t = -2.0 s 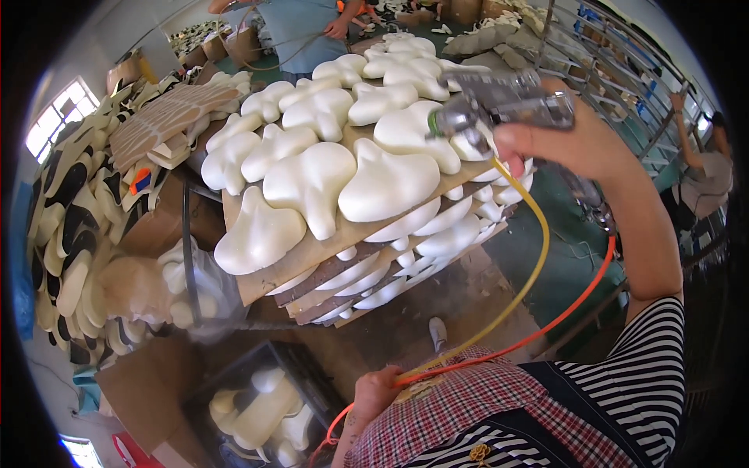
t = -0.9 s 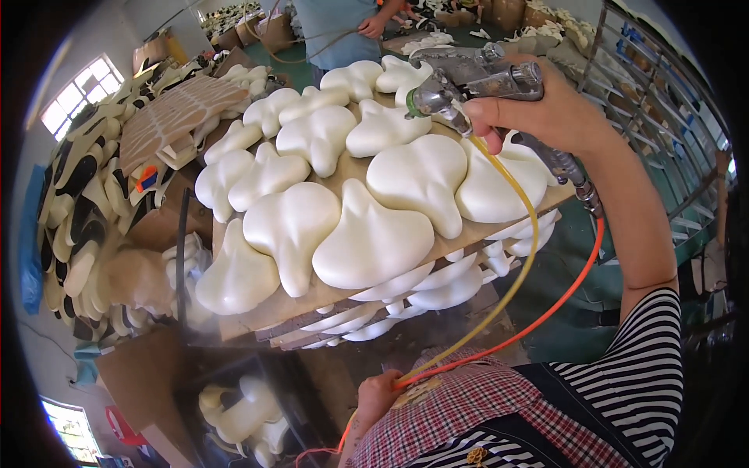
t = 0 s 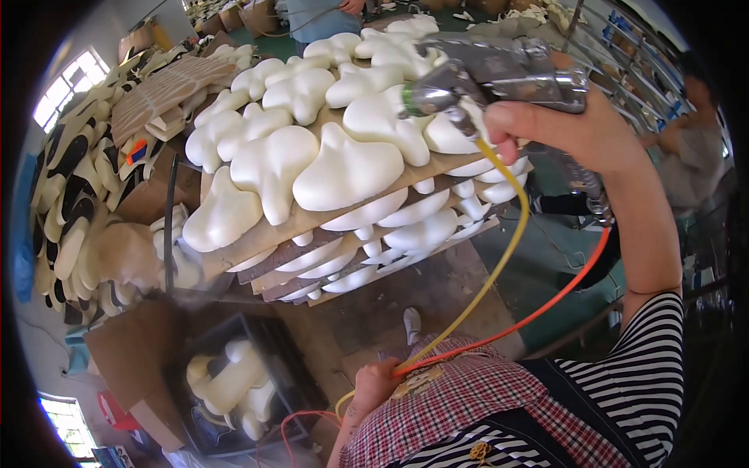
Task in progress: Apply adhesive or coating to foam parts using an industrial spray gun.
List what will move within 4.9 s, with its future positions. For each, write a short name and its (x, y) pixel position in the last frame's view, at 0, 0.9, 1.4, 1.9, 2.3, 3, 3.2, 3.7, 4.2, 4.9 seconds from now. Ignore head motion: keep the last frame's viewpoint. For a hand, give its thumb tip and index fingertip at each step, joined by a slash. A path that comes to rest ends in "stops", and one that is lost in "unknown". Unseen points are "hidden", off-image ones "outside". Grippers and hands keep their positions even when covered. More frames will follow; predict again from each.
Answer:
metal spray gun: (509, 84) (620, 143) (561, 26) (544, 17) (595, 59) (648, 104) (644, 111) (647, 102) (659, 123) (671, 129)
yellow and orange hoses: (497, 307) (562, 315) (570, 204) (561, 176) (594, 213) (610, 273) (612, 279) (620, 247) (622, 246) (673, 215)
left hand: (404, 373)/(399, 364) (432, 357)/(427, 350) (461, 296)/(454, 293) (474, 283)/(467, 278) (487, 302)/(480, 297) (489, 338)/(483, 330) (495, 335)/(489, 327) (506, 309)/(498, 302) (514, 308)/(507, 302) unknown
right hand: (493, 122)/(494, 119) (610, 182)/(588, 133) (551, 37)/(557, 50) (536, 25)/(540, 34) (591, 72)/(584, 69) (641, 121)/(635, 122) (641, 128)/(631, 125) (642, 114)/(639, 114) (654, 129)/(649, 130) (666, 142)/(659, 136)

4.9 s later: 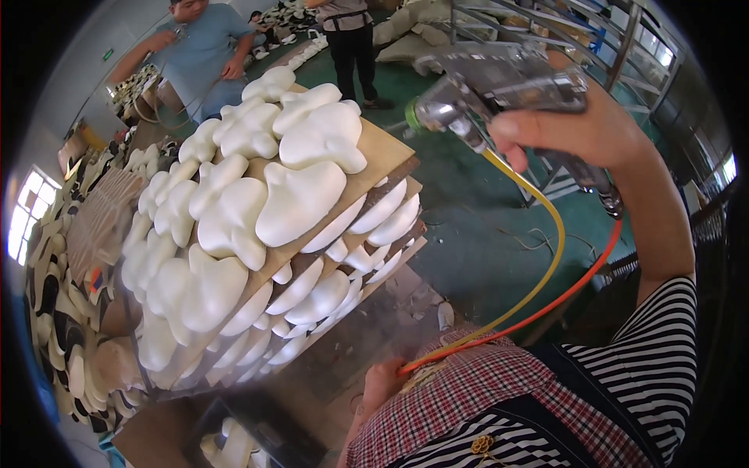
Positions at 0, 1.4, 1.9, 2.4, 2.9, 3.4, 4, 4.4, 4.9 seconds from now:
metal spray gun: (515, 94) (493, 45) (436, 5) outside (362, 9) (317, 17) (304, 31) (317, 45) (412, 114)
yellow and orange hoses: (532, 304) (520, 218) (498, 179) (499, 166) (466, 166) (420, 169) (409, 185) (401, 199) (371, 221)
right hand: (500, 140)/(489, 126) (484, 62)/(487, 66) (422, 16)/(435, 29) (415, 14)/(426, 23) (354, 25)/(364, 29) (305, 31)/(321, 37) (297, 50)/(311, 50) (314, 58)/(322, 63) (410, 116)/(401, 131)

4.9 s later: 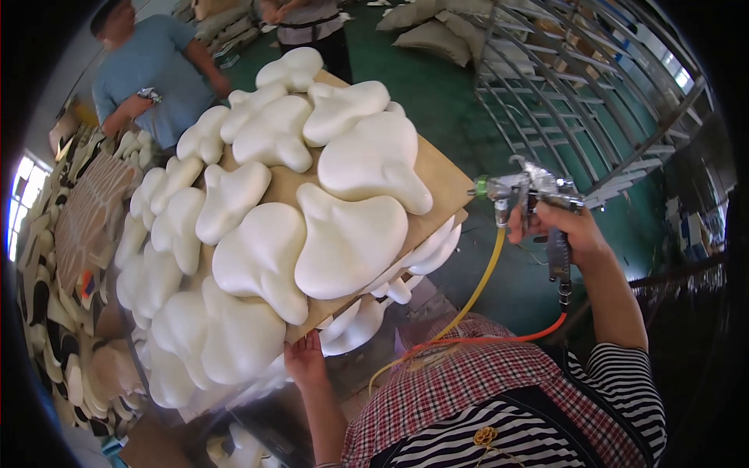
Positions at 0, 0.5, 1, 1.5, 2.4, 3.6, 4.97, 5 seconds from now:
metal spray gun: (541, 197) (584, 230) (564, 227) (610, 213) (618, 245) (627, 177) (538, 98) (539, 96)
yellow and orange hoses: (480, 318) (533, 320) (538, 313) (589, 257) (595, 264) (519, 335) (526, 291) (530, 291)
tan board with white foam saddles: (264, 216) (281, 191) (305, 151) (376, 70) (593, 33) (634, 33) stops
left hand: (284, 339)/(293, 327) (265, 324)/(267, 314) (284, 247)/(292, 241) (396, 178)/(397, 166) (627, 57)/(626, 58) (401, 415)/(403, 415) (380, 347)/(380, 362) (381, 347)/(380, 362)
right hand: (541, 202)/(520, 210) (574, 240)/(561, 239) (557, 231)/(549, 234) (607, 213)/(601, 212) (617, 242)/(611, 240) (626, 179)/(601, 177) (523, 118)/(522, 115) (522, 116)/(521, 112)

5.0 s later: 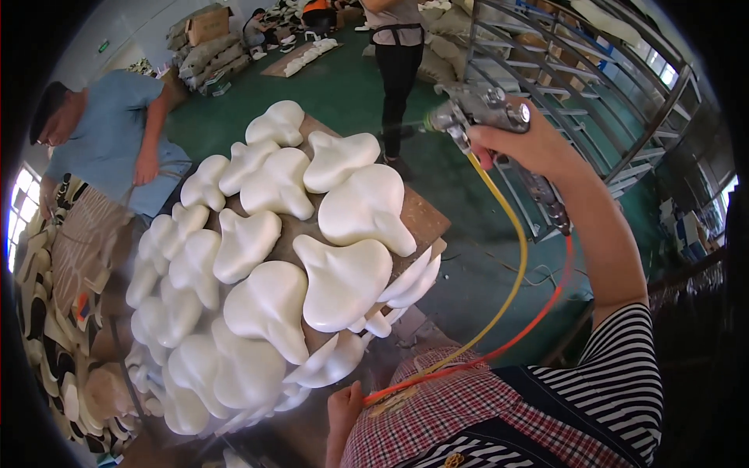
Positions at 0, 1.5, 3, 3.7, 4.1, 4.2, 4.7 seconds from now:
metal spray gun: (491, 117) (584, 274) (402, 167) (446, 252) (485, 361) (497, 346) (575, 379)
yellow and orange hoses: (499, 328) (508, 405) (437, 365) (451, 405) (467, 446) (471, 445) (515, 459)
left hand: (356, 382)/(357, 397) (387, 422)/(378, 424) (365, 419)/(358, 425) (367, 434)/(358, 438) (375, 450)/(363, 453) (378, 451)/(364, 454) (403, 462)/(387, 462)
right hand: (471, 143)/(473, 137) (568, 295)/(566, 283) (385, 196)/(394, 183) (428, 278)/(437, 258) (467, 382)/(452, 344) (470, 377)/(458, 337) (551, 413)/(544, 375)

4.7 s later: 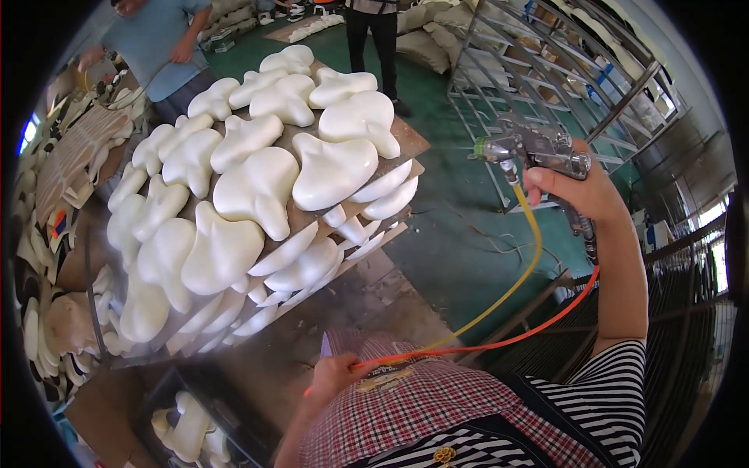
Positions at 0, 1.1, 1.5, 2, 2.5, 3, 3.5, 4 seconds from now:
metal spray gun: (541, 150) (266, 96) (257, 92) (298, 179) (393, 170) (394, 233) (214, 140) (166, 136)
yellow and orange hoses: (506, 321) (314, 334) (299, 335) (344, 351) (400, 372) (397, 389) (311, 370) (270, 361)
left hand: (373, 365)/(354, 370) (268, 391)/(262, 394) (258, 381)/(251, 384) (276, 382)/(267, 388) (309, 401)/(296, 405) (304, 409)/(293, 412) (276, 412)/(269, 416) (257, 411)/(251, 415)
right hand: (532, 186)/(517, 160) (251, 115)/(269, 123) (242, 122)/(263, 125) (288, 206)/(294, 192) (375, 216)/(367, 170) (378, 258)/(384, 245) (204, 178)/(223, 170) (160, 166)/(176, 155)

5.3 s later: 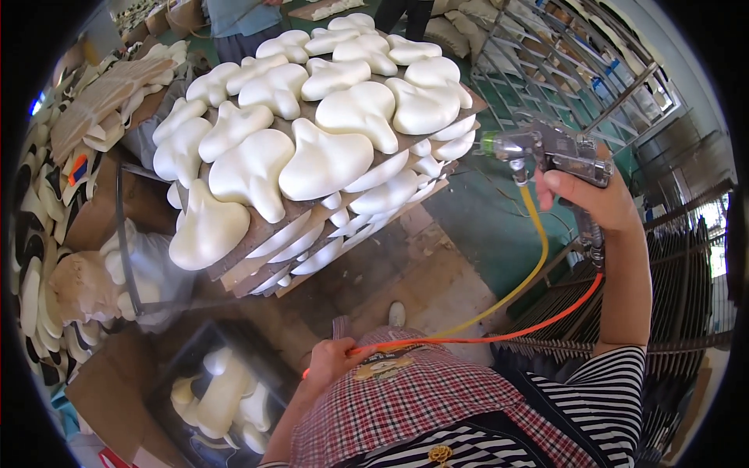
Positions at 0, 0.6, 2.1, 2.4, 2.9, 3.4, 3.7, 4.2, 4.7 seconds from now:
metal spray gun: (556, 154) (448, 139) (314, 244) (257, 283) (234, 290) (207, 241) (400, 219) (579, 245) (613, 201)
yellow and orange hoses: (506, 318) (430, 316) (411, 382) (373, 397) (393, 413) (409, 400) (445, 357) (491, 293) (523, 237)
left hand: (371, 351)/(352, 356) (338, 358)/(331, 367) (335, 403)/(329, 408) (327, 410)/(322, 413) (324, 411)/(319, 413) (326, 401)/(321, 404) (335, 380)/(329, 385) (396, 295)/(385, 303) (401, 250)/(394, 256)
right hand: (550, 186)/(535, 161) (439, 171)/(430, 156) (310, 286)/(306, 246) (253, 327)/(250, 278) (231, 340)/(244, 296) (213, 308)/(216, 267) (386, 261)/(383, 234) (581, 248)/(569, 241) (624, 203)/(607, 196)

